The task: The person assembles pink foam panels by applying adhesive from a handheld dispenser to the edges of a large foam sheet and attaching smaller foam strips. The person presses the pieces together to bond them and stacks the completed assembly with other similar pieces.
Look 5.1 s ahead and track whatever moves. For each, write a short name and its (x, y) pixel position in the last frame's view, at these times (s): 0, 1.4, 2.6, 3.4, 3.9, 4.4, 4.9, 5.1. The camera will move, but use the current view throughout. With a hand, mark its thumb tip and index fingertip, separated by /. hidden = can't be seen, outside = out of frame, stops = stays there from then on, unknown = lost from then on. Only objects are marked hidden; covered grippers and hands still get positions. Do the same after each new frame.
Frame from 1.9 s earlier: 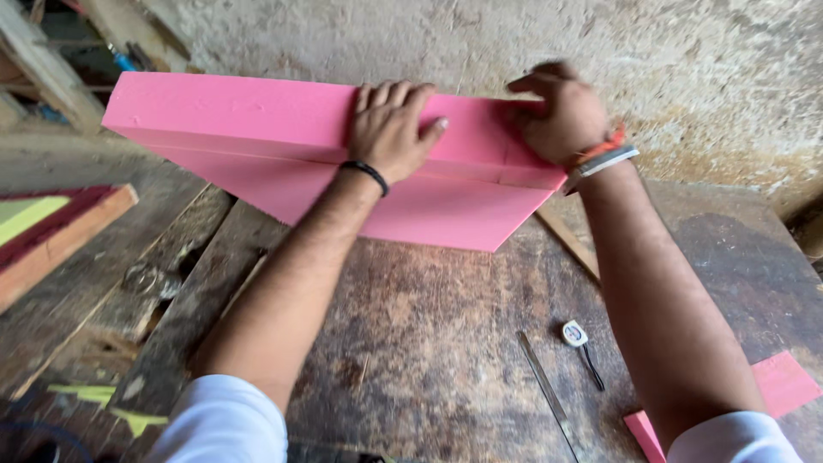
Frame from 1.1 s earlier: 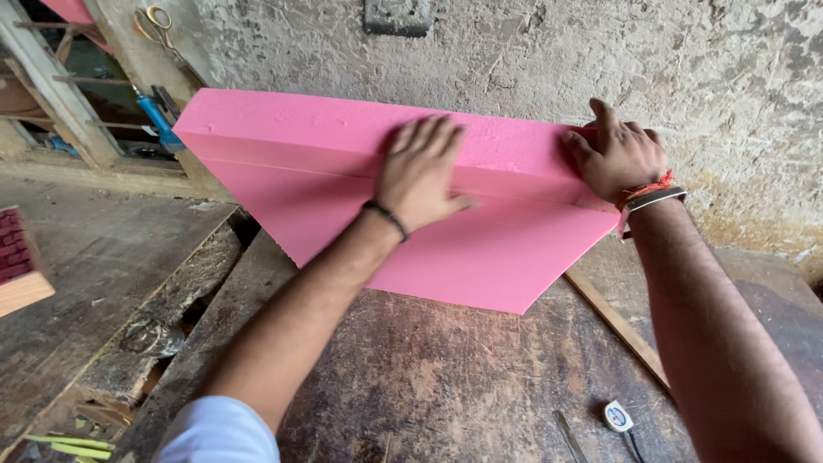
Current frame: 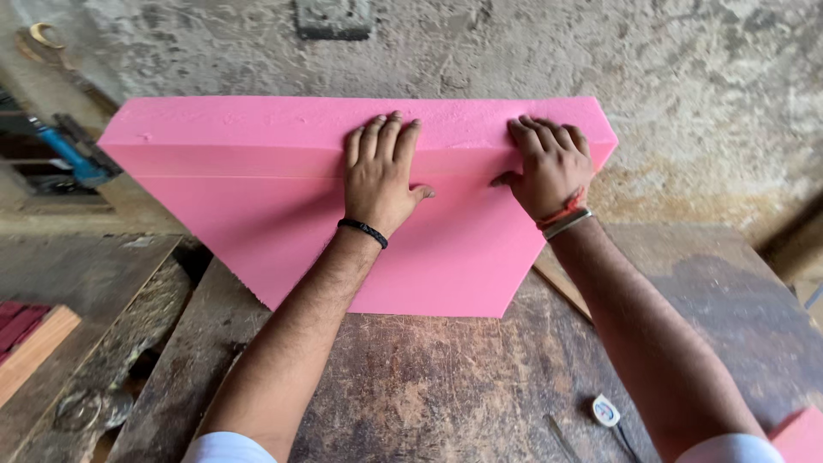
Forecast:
pink foam panel with glued edge strip: (366, 206) (338, 228) (302, 223) (364, 239) (406, 233) (434, 238) (426, 247) (433, 255)
left hand: (432, 193)/(416, 121) (274, 206)/(241, 140) (175, 215)/(145, 172) (368, 198)/(328, 120) (346, 216)/(309, 139) (345, 229)/(308, 155) (357, 229)/(328, 159) (352, 253)/(316, 167)
right hand: (491, 181)/(515, 121) (316, 193)/(311, 120) (227, 208)/(216, 134) (388, 190)/(379, 112) (450, 163)/(455, 116) (457, 176)/(467, 121) (515, 153)/(524, 99) (535, 175)/(577, 119)

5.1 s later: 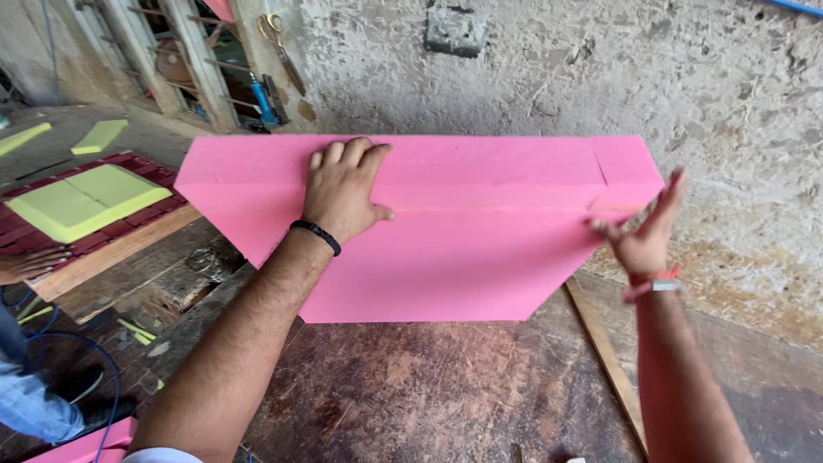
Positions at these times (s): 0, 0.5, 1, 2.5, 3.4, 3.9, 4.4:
pink foam panel with glued edge strip: (418, 225) (413, 207) (91, 299) outside outside outside outside
left hand: (389, 222)/(384, 147) (289, 256)/(239, 162) outside outside outside outside outside
right hand: (595, 218)/(663, 175) (542, 207)/(539, 201) (184, 245)/(173, 224) outside outside outside outside

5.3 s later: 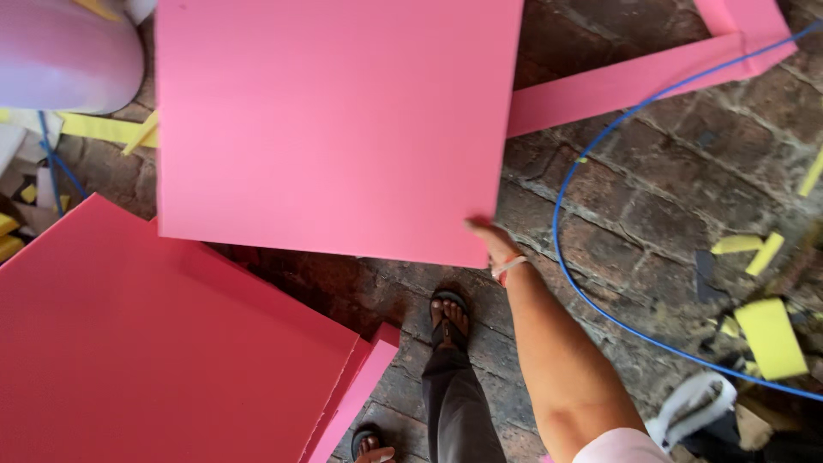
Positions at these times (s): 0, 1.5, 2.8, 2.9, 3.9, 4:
plain pink foam panel: (334, 122) outside outside outside outside outside
left hand: (422, 416)/(413, 395) outside outside outside outside outside
right hand: (455, 220)/(470, 221) outside outside outside outside outside

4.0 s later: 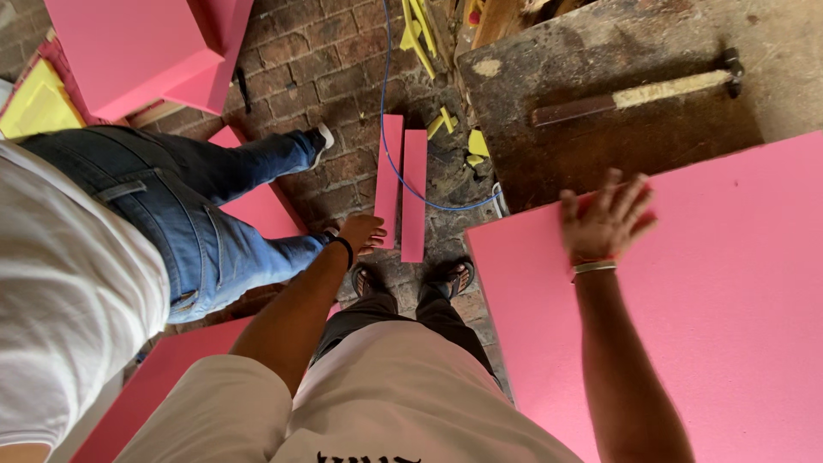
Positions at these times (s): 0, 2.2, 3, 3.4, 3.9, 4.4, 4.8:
long pink foam strip: (414, 195) (407, 243) (645, 352) (599, 413) (558, 421) (547, 411) (546, 397)
left hand: (387, 213)/(397, 226) (414, 276)/(421, 276) (427, 277)/(438, 246) (525, 253)/(578, 209) (521, 245)/(529, 217) (507, 238)/(514, 211) (506, 233)/(509, 207)
right hand: (564, 189)/(619, 166) (558, 189)/(560, 190) outside outside outside outside outside

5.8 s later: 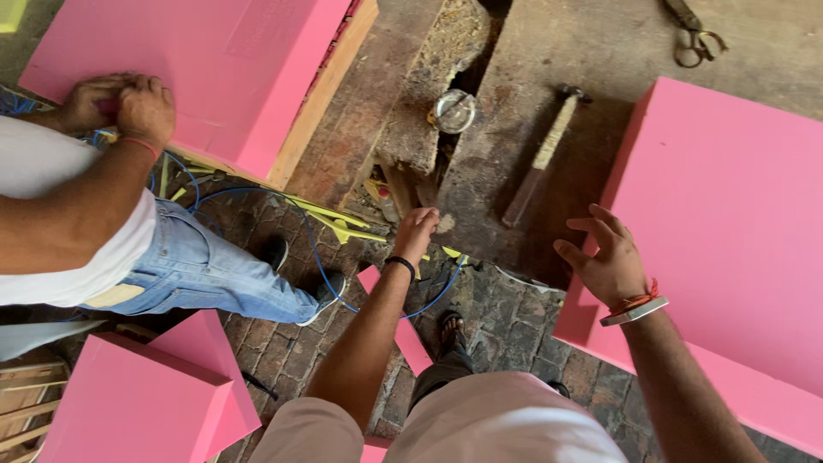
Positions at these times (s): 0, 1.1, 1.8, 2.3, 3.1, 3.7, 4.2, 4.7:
long pink foam strip: (707, 379) (707, 379) (707, 379) (738, 375) (722, 360) (720, 357) stops
metal adhesive spray gun with canister: (453, 113) (455, 94) (807, 442) outside outside outside outside outside
left hand: (437, 209)/(438, 207) (477, 131)/(445, 38) outside outside (786, 407)/(799, 388) stops
right hand: (560, 247)/(576, 223) (481, 283)/(504, 253) outside/(700, 443) outside outside outside outside outside

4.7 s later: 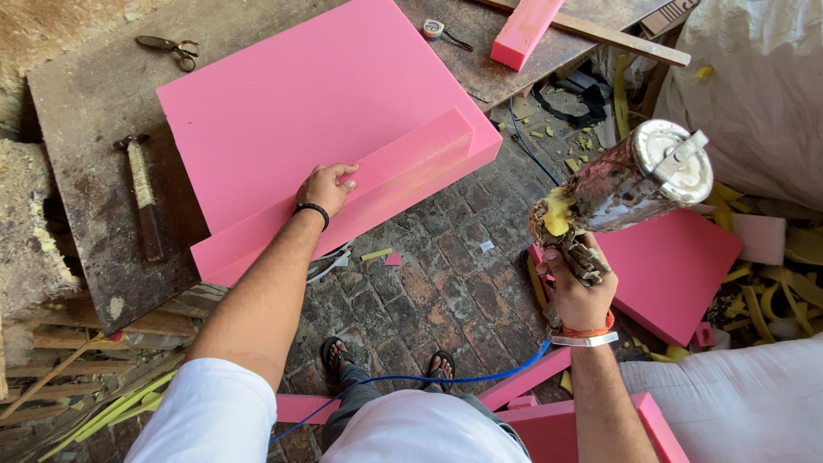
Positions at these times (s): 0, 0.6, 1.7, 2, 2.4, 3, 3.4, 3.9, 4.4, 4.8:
long pink foam strip: (337, 195) (342, 190) (358, 177) stops
metal adhesive spray gun with canister: (617, 190) (538, 210) (391, 215) (333, 227) (305, 248) (386, 249) (435, 252) (496, 247) (493, 244) (439, 253)
left hand: (356, 184)/(354, 170) (345, 182)/(349, 161) (234, 223)/(236, 215) (226, 229)/(228, 225) (225, 227)/(229, 221) (239, 229)/(235, 223) stops
right hand: (550, 250)/(558, 239) (491, 277)/(494, 264) (366, 296)/(368, 282) (322, 309)/(323, 292) (308, 322)/(310, 304) (370, 326)/(371, 310) (418, 327)/(417, 312) (468, 312)/(468, 299) (452, 322)/(453, 306) (420, 335)/(421, 323)

